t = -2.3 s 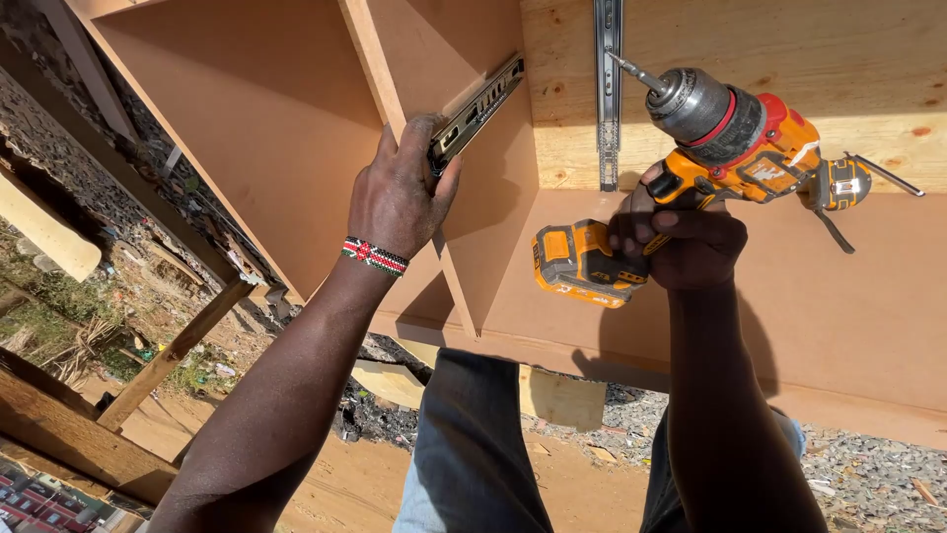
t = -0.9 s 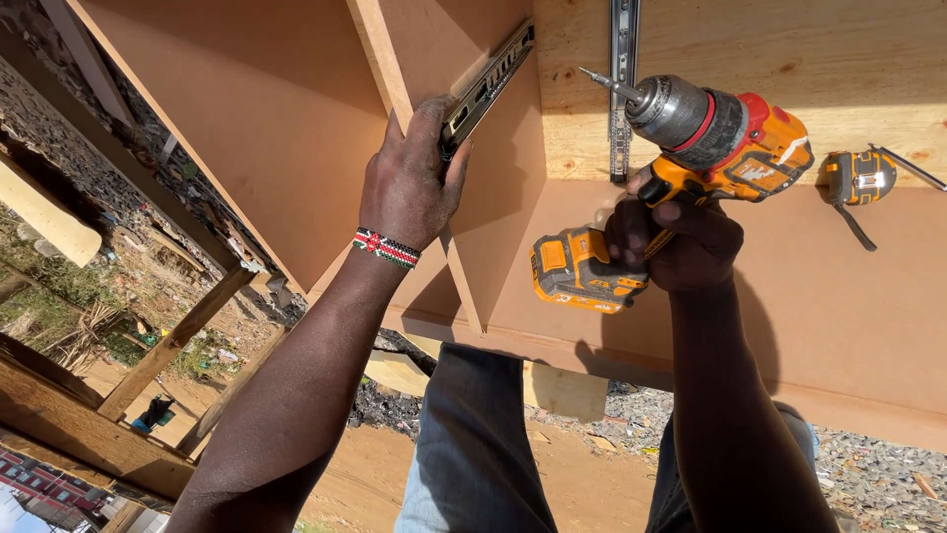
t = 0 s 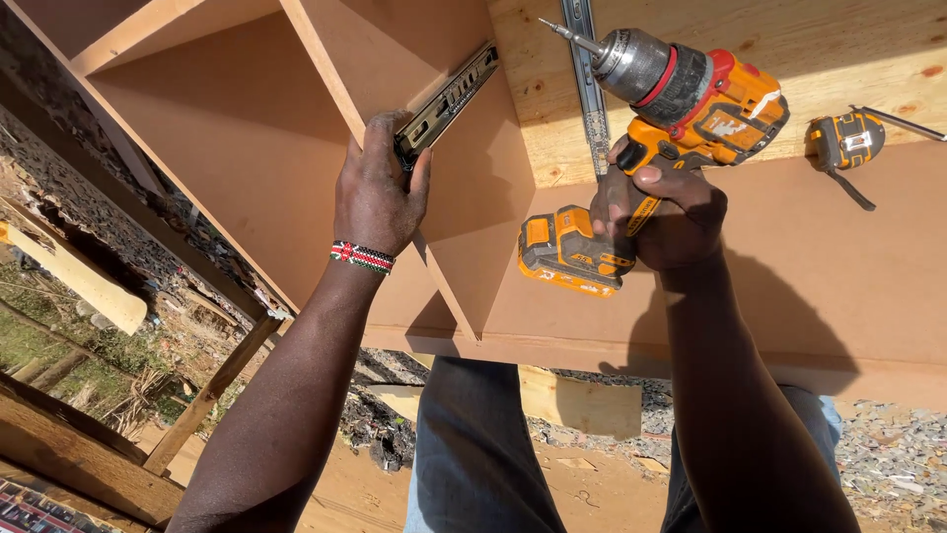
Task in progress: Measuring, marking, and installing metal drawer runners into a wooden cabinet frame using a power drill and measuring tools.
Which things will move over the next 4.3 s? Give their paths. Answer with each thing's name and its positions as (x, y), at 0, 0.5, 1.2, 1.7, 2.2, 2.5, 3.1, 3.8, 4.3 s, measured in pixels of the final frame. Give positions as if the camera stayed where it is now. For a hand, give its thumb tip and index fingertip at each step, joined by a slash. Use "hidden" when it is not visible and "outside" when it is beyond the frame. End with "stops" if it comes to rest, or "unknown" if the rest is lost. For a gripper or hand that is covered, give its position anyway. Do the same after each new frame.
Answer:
orange cordless drill: (704, 116) (758, 171) (763, 184) (760, 179) (759, 181) (759, 182) (756, 175) (651, 92) (576, 101)
right hand: (648, 177)/(616, 161) (693, 207)/(662, 194) (695, 219)/(666, 202) (694, 216)/(660, 200) (693, 220)/(660, 202) (691, 219)/(659, 202) (693, 218)/(659, 198) (606, 150)/(573, 109) (542, 149)/(535, 147)

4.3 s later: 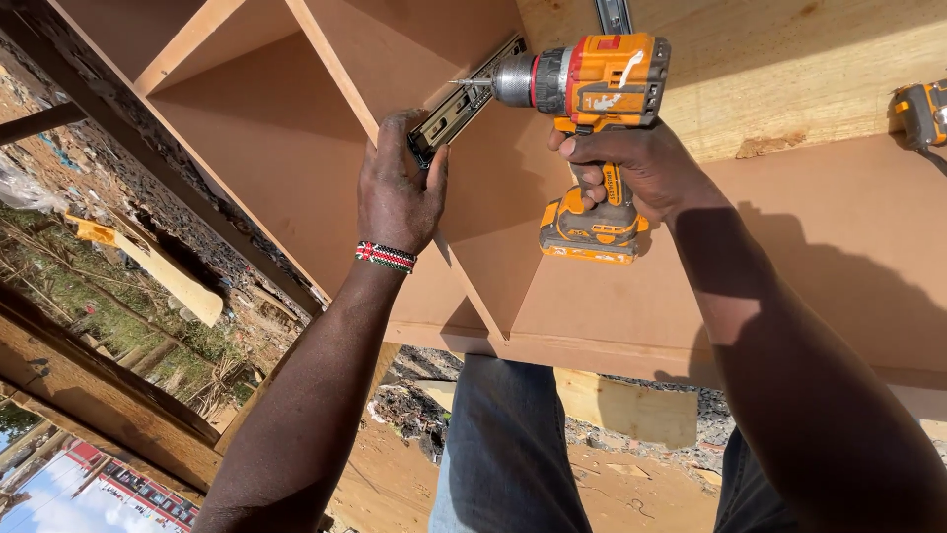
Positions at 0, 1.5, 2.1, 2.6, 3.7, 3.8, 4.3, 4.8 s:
orange cordless drill: (599, 96) (570, 120) (570, 118) (569, 117) (568, 123) (570, 123) (562, 120) (557, 123)
metal drawer runner: (465, 102) (472, 89) (471, 88) (472, 85) stops
right hand: (563, 149)/(557, 146) (537, 170)/(538, 166) (537, 169)/(541, 166) (545, 182)/(543, 176) (546, 184)/(541, 178) (549, 185)/(542, 179) (531, 180)/(552, 195) (526, 168)/(543, 181)

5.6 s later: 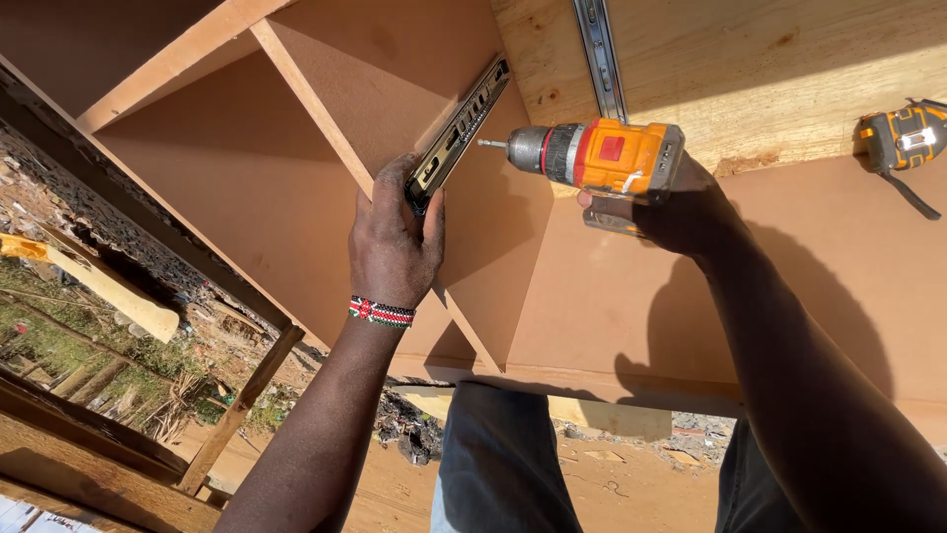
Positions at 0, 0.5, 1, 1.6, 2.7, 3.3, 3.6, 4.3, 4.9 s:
orange cordless drill: (614, 161) (698, 179) (637, 222) (671, 204) (679, 208) (674, 199) (757, 137) (726, 145) (725, 141)
left hand: (440, 190)/(414, 156) (638, 194)/(668, 124) (611, 254)/(581, 226) (678, 153)/(625, 210) (686, 225)/(648, 189) (666, 212)/(648, 172) (590, 118)/(569, 139) (558, 86)/(562, 95) (625, 59)/(636, 31)
right hand: (579, 194)/(606, 153) (646, 200)/(659, 162) (619, 230)/(622, 195) (613, 238)/(625, 178) (621, 250)/(632, 196) (630, 234)/(650, 184) (694, 157)/(708, 137) (671, 170)/(681, 152) (669, 159)/(676, 143)

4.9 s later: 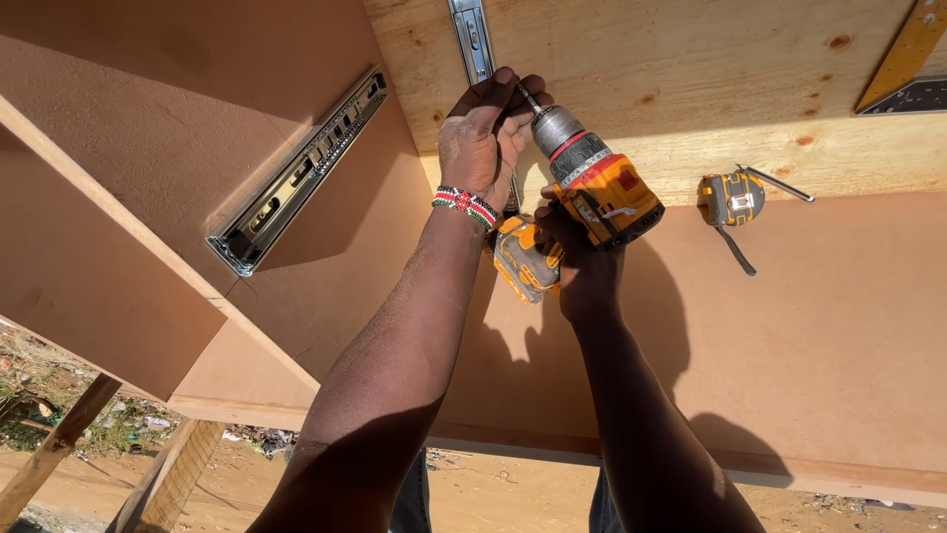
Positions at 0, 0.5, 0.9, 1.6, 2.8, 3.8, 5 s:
orange cordless drill: (595, 192) (594, 197) (576, 189) (636, 139) (630, 173) stops
try square with orange blade: (897, 77) (897, 77) (897, 77) (892, 38) (277, 460) (335, 402) (335, 308)
left hand: (504, 102)/(516, 75) (527, 61)/(531, 62) (611, 63)/(613, 92) (718, 26)/(694, 12) (281, 418)/(249, 301) (322, 301)/(296, 253) (324, 329)/(293, 290)
right hand: (541, 216)/(549, 198) (545, 203)/(560, 181) (554, 219)/(544, 189) (854, 68)/(934, 40) (341, 358)/(359, 317) (345, 263)/(366, 211) (375, 187)/(391, 150)

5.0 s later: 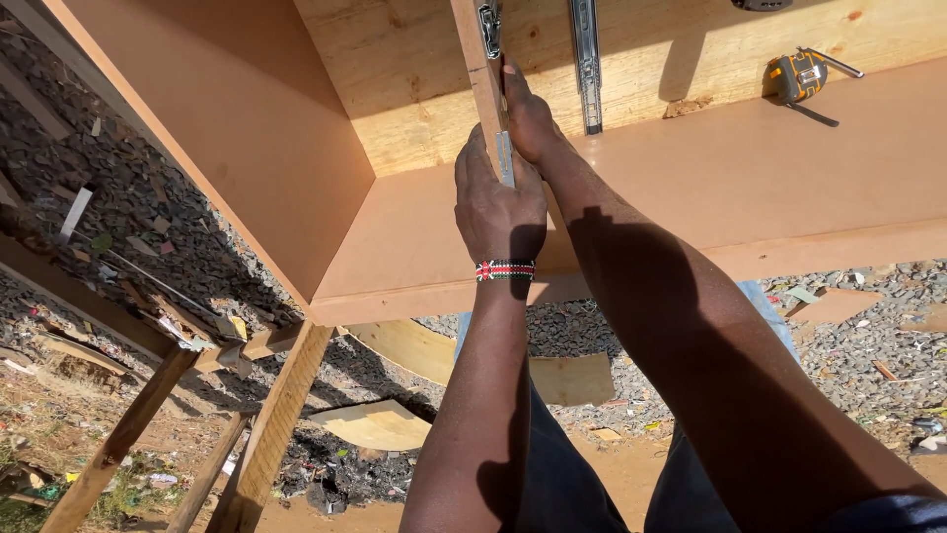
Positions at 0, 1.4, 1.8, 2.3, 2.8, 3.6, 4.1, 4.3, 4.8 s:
try square with orange blade: (505, 154) (493, 127) (492, 120) (493, 114) (498, 103) (507, 107) stops
left hand: (512, 156)/(477, 127) (505, 130)/(468, 103) (503, 126)/(470, 97) (507, 118)/(479, 94) (508, 125)/(477, 96) (515, 135)/(478, 108) (519, 140)/(487, 110) stops
right hand: (509, 68)/(506, 51) (495, 50)/(495, 27) (499, 50)/(494, 33) (481, 84)/(489, 44) (499, 75)/(492, 52) (498, 67)/(498, 48) (517, 39)/(509, 27) (519, 50)/(520, 51) (511, 42)/(505, 40)

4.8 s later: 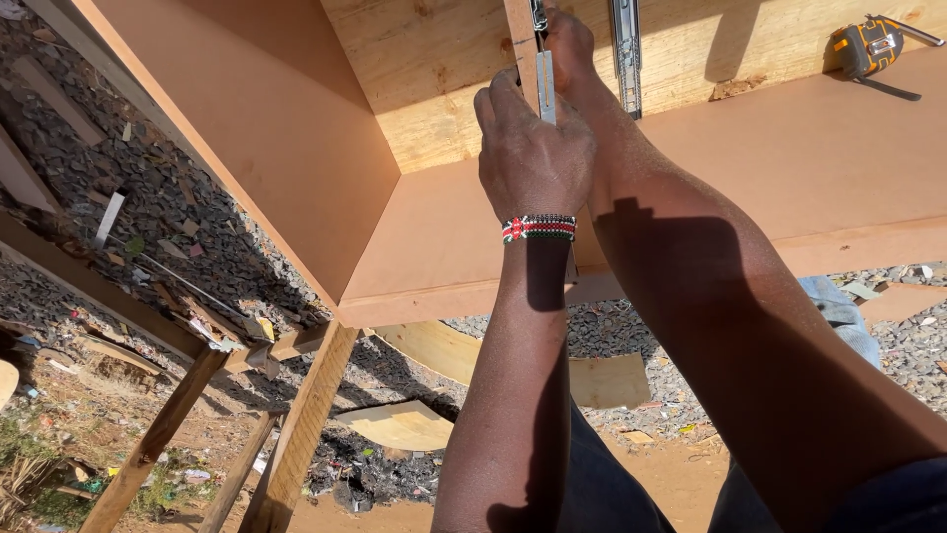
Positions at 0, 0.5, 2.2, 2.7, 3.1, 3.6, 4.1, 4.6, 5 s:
metal drawer runner: (539, 16) (539, 16) (539, 16) outside (524, 4) outside (505, 13) (521, 13) (542, 27)
try square with orange blade: (545, 83) (545, 82) outside outside outside outside stops
left hand: (554, 108)/(519, 79) (556, 110)/(521, 81) (728, 78)/outside (553, 49)/outside (529, 65)/outside outside (561, 85)/(525, 15) (593, 119)/(543, 31) (658, 66)/(568, 33)
right hand: (539, 15)/(532, 14) (534, 14)/(538, 24) outside unknown

